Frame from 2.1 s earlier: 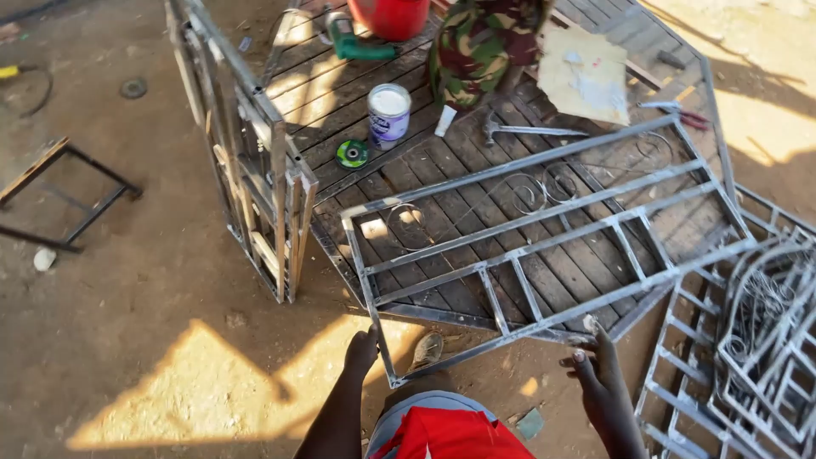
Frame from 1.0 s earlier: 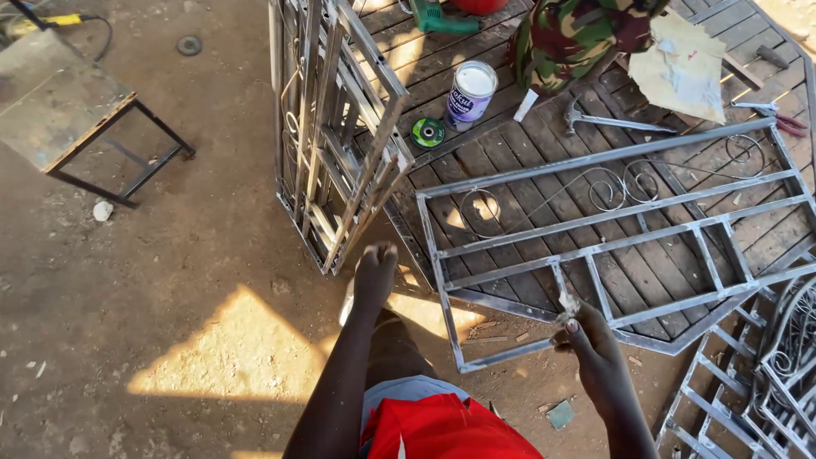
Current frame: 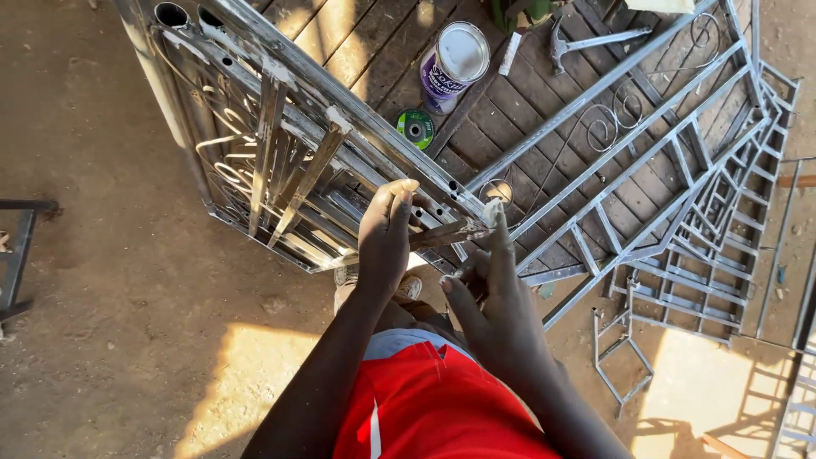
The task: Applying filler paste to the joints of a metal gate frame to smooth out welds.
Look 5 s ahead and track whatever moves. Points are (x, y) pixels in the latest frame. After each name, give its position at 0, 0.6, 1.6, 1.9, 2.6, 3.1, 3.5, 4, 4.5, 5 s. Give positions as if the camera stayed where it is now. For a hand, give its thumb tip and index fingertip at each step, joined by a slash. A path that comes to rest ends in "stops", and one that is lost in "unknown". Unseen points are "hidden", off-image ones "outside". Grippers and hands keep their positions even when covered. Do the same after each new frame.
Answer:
left hand: (406, 194)/(420, 190) (411, 195)/(422, 199) (413, 196)/(420, 213) (415, 193)/(420, 211) (413, 191)/(421, 203) (412, 192)/(419, 196) (411, 193)/(418, 198) (410, 195)/(418, 196) (411, 196)/(419, 196) (375, 195)/(382, 197)
right hand: (448, 282)/(501, 211) (414, 266)/(478, 196) (441, 252)/(475, 197) (431, 254)/(475, 195) (414, 260)/(455, 193) (429, 274)/(460, 203) (428, 270)/(473, 204) (402, 250)/(448, 178) (449, 263)/(495, 196) (409, 236)/(477, 182)

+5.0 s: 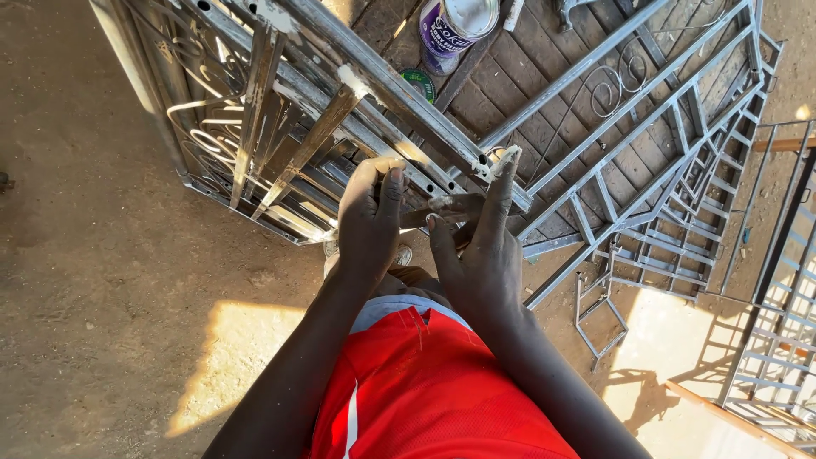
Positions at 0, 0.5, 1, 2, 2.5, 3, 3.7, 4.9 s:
left hand: (389, 171)/(394, 173) (396, 171)/(402, 170) (367, 189)/(378, 180) (383, 176)/(395, 176) (380, 174)/(392, 176) (423, 162)/(445, 160) (405, 159)/(428, 159) (400, 154)/(424, 160)
right hand: (432, 219)/(510, 159) (430, 240)/(498, 184) (418, 238)/(475, 182) (436, 245)/(502, 179) (426, 235)/(472, 172) (471, 248)/(521, 180) (447, 245)/(486, 174) (421, 250)/(451, 170)

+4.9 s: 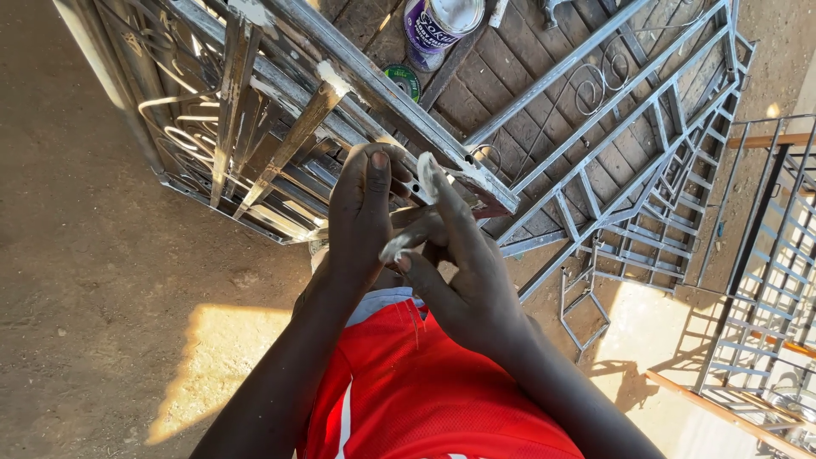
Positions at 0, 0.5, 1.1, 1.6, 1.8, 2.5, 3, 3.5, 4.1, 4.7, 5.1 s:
scrollwork gate frame with white filler patches: (261, 147) (262, 146) (254, 152) (251, 153) (260, 148) (268, 146) (261, 147) (247, 163) (243, 177) stops
left hand: (382, 157)/(408, 163) (377, 149)/(405, 151) (375, 158)/(401, 160) (456, 174)/(460, 175) (461, 174)/(463, 172) (456, 178)/(463, 182) (490, 205)/(466, 192) (484, 224)/(469, 184) (336, 139)/(303, 95) (342, 96)/(325, 90) (339, 100)/(320, 92)
right hand: (405, 256)/(434, 174) (500, 212)/(517, 149) (509, 231)/(541, 173) (524, 232)/(569, 178) (540, 232)/(586, 177) (558, 231)/(601, 180) (562, 231)/(607, 178) (545, 237)/(582, 173) (558, 154)/(456, 136) outside (304, 41)/(245, 22)

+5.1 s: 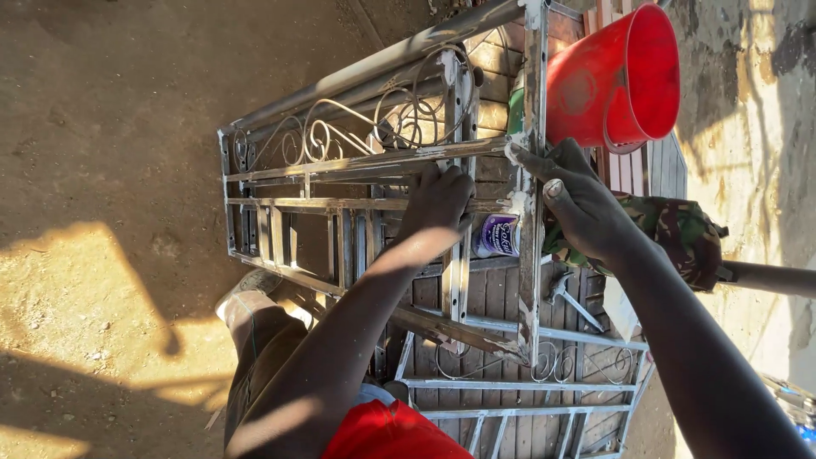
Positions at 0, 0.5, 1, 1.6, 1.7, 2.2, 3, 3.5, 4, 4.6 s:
right hand: (553, 179)/(516, 146) (544, 198)/(522, 155) (598, 192)/(583, 167) (551, 172)/(531, 133) (548, 174)/(528, 139) (554, 173)/(530, 162) (540, 196)/(516, 161) (548, 232)/(519, 201) (553, 169)/(535, 109) (550, 201)/(551, 206)

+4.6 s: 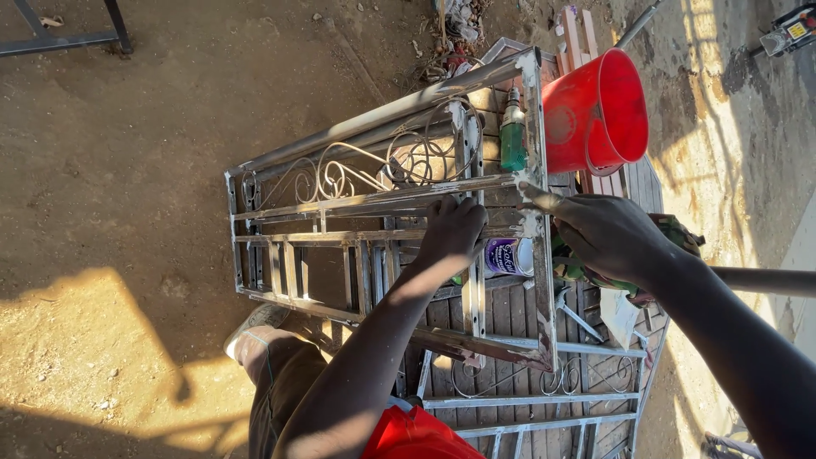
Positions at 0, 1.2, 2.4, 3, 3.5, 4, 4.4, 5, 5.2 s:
silver metal gate frame with thin scrollwork: (529, 421) (529, 421) (529, 421) (536, 411) (528, 402) (499, 381) (505, 374) (502, 380) (503, 372)
scrollwork gate frame with white filler patches: (372, 227) (398, 204) (374, 245) (374, 245) (374, 245) (374, 245) (374, 245) hidden hidden
left hand: (482, 243)/(476, 227) (491, 234)/(466, 226) outside outside outside outside outside outside outside
right hand: (560, 223)/(560, 226) (532, 432)/(535, 391) outside outside outside outside outside outside outside

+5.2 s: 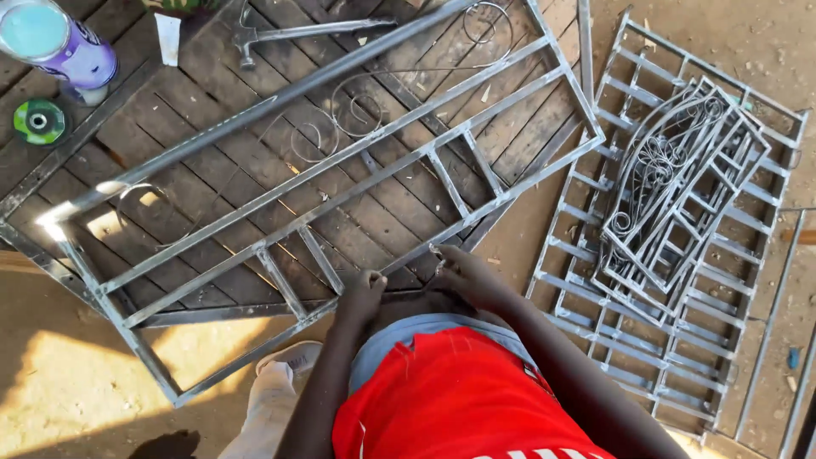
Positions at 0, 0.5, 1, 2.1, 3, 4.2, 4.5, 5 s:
silver metal gate frame with thin scrollwork: (344, 176) (338, 179) (340, 176) (361, 176) (361, 177) (363, 175) stops
left hand: (386, 277)/(381, 277) (400, 275)/(384, 267) (459, 247)/(436, 230) (473, 247)/(442, 235) (475, 247)/(441, 235) (470, 245)/(440, 236) stops
right hand: (440, 274)/(435, 249) (463, 210)/(449, 194) (533, 186)/(523, 167) (603, 172)/(610, 141) (609, 158)/(624, 130) (604, 164)/(610, 140) (610, 189)/(617, 166) (604, 169)/(614, 140)

